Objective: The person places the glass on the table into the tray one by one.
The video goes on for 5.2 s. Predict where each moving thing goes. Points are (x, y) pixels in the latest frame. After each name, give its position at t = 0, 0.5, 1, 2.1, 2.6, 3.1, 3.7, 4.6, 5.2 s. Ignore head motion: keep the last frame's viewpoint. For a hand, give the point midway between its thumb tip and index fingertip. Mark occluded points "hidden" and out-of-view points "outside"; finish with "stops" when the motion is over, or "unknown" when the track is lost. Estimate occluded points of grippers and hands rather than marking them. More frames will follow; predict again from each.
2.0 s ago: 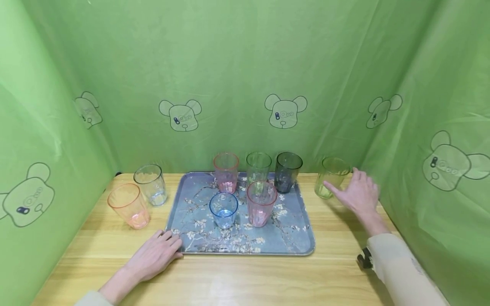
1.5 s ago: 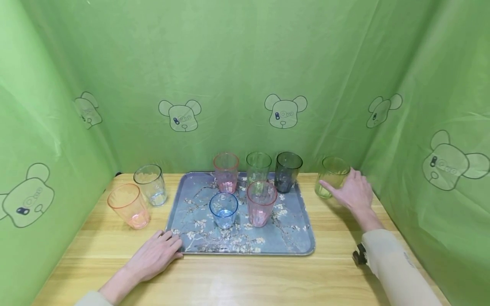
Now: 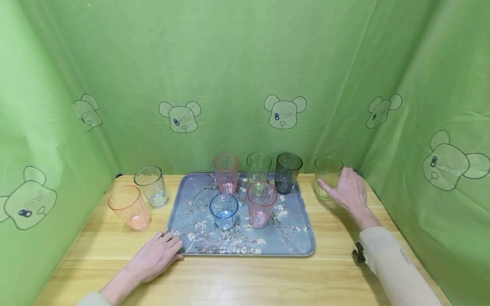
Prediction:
light green glass: (328, 178) (326, 179) (323, 180) (316, 186) (307, 191) (298, 197) (294, 201) stops
right hand: (341, 177) (340, 180) (340, 182) (330, 188) (321, 192) (312, 197) (309, 198) (311, 201) (313, 205)

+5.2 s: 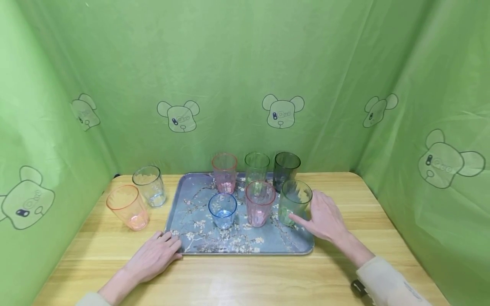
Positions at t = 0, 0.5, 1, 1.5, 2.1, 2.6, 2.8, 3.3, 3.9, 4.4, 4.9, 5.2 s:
right hand: (311, 204) (317, 207) (317, 221) (320, 230) stops

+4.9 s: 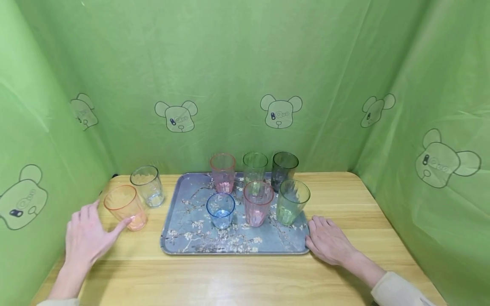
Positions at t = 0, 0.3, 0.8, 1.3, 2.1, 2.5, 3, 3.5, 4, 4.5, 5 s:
orange glass: (126, 207) (126, 207) (126, 207) (126, 207) (130, 208) (135, 209) (144, 209) (158, 207) (173, 201) (183, 190) (190, 183)
left hand: (129, 208) (131, 210) (134, 212) (137, 209) (143, 210) (146, 212) (154, 214) (167, 207) (180, 201) (192, 193) (200, 185)

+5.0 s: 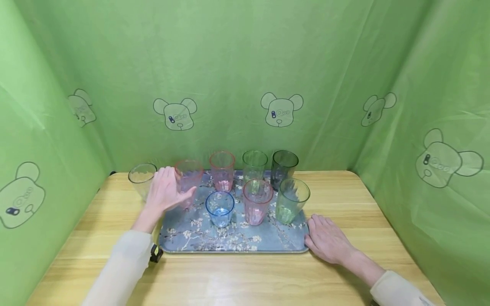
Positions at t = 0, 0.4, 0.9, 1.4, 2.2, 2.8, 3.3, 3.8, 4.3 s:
left hand: (199, 184) (203, 177) (206, 174) (203, 174) (201, 171) (197, 170) (190, 178) (173, 182) (145, 180)

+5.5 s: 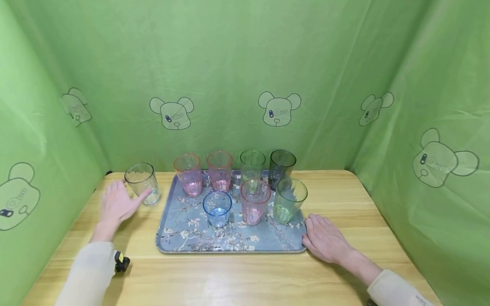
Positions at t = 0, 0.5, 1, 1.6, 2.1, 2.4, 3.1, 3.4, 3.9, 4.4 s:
clear glass with dark rim: (142, 184) (143, 183) (143, 185) (146, 188) (150, 191) (151, 194) (158, 201) (163, 203) (174, 209) (180, 207)
left hand: (151, 185) (155, 182) (155, 184) (159, 190) (161, 195) (160, 198) (168, 207) (172, 208) (186, 213) (193, 205)

